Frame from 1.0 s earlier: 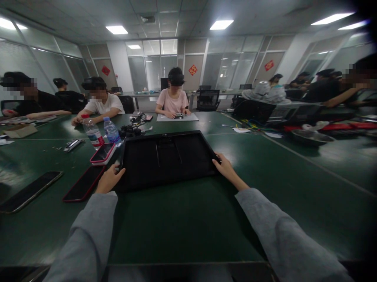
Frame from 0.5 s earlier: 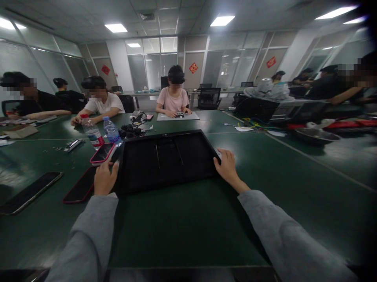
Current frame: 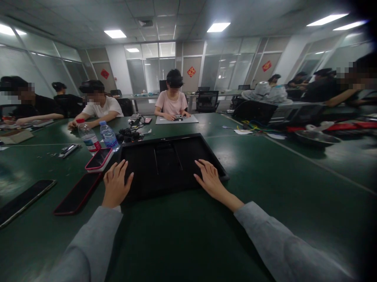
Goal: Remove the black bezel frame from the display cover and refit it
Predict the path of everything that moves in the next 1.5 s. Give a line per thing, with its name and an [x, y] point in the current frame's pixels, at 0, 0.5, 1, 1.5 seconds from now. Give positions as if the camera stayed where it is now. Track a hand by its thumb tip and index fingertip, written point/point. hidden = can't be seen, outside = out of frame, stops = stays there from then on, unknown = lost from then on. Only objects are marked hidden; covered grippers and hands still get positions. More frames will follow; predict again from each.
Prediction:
left hand: [132, 175]/[128, 162] [124, 173]/[116, 163] [121, 172]/[118, 166] [120, 169]/[122, 168]
right hand: [196, 174]/[195, 162] [201, 171]/[197, 161] [213, 165]/[214, 156] [214, 166]/[214, 156]

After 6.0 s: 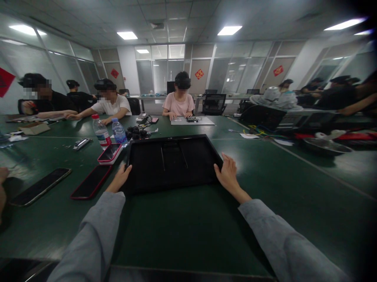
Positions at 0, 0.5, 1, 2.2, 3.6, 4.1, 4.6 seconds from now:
black bezel frame: [173, 161] [173, 161] [173, 162] [171, 161] hidden hidden [230, 144]
black display cover: [173, 163] [173, 163] [173, 163] [171, 163] hidden hidden [306, 167]
right hand: [216, 164]/[222, 153] [208, 169]/[210, 155] [223, 163]/[225, 158] [212, 164]/[213, 155] unknown

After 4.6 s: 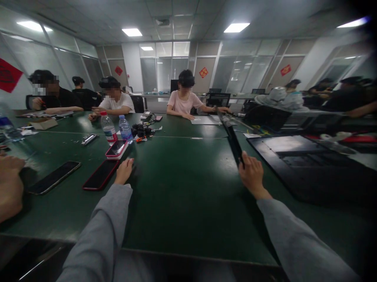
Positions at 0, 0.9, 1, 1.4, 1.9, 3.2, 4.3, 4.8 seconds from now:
black bezel frame: [234, 143] [178, 152] [178, 149] [175, 147] [174, 147] [178, 147] stops
left hand: [131, 160]/[133, 160] [132, 155]/[133, 161] [130, 155]/[132, 161] [124, 154]/[127, 162] [122, 154]/[128, 162] [131, 157]/[133, 161] [137, 160]/[136, 162] [136, 158]/[136, 161]
right hand: [242, 163]/[244, 152] [224, 155]/[225, 152] [224, 156]/[224, 154] [222, 158]/[219, 160] [223, 158]/[220, 160] [229, 157]/[225, 162] unknown

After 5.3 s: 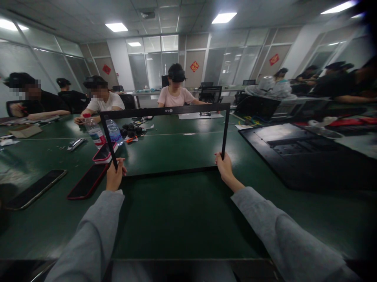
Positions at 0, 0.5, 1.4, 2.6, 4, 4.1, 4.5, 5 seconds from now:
black bezel frame: [168, 143] [168, 142] [169, 156] [169, 168] [167, 156] stops
left hand: [122, 160]/[124, 160] [119, 160]/[121, 160] [117, 159]/[119, 158] [116, 160]/[119, 159] [122, 162]/[124, 168] [123, 163]/[125, 167] [132, 168]/[132, 165] [143, 183]/[138, 177]
right hand: [218, 152]/[216, 155] [218, 152]/[216, 153] [218, 151]/[216, 154] [218, 151]/[216, 152] [214, 157]/[214, 154] stops

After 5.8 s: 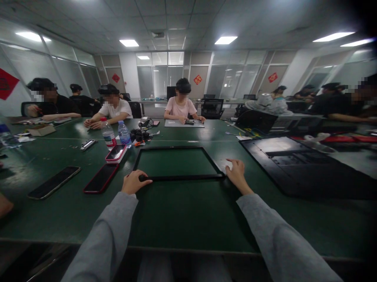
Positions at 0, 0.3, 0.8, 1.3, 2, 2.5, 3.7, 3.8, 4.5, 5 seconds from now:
black bezel frame: [176, 163] [175, 162] [175, 159] [176, 148] [177, 153] [182, 156] [181, 157] [181, 158] [176, 162] [178, 160]
black display cover: [299, 166] [299, 166] [265, 161] [233, 156] [181, 157] [182, 157] [181, 158] [181, 159] [177, 163] [178, 162]
left hand: [151, 181]/[147, 178] [152, 179]/[146, 177] [151, 177]/[146, 175] [150, 173]/[145, 171] [152, 174]/[147, 171] [155, 176]/[151, 172] [140, 167]/[139, 161] [140, 167]/[139, 162] [139, 165]/[134, 165] [139, 165]/[135, 164]

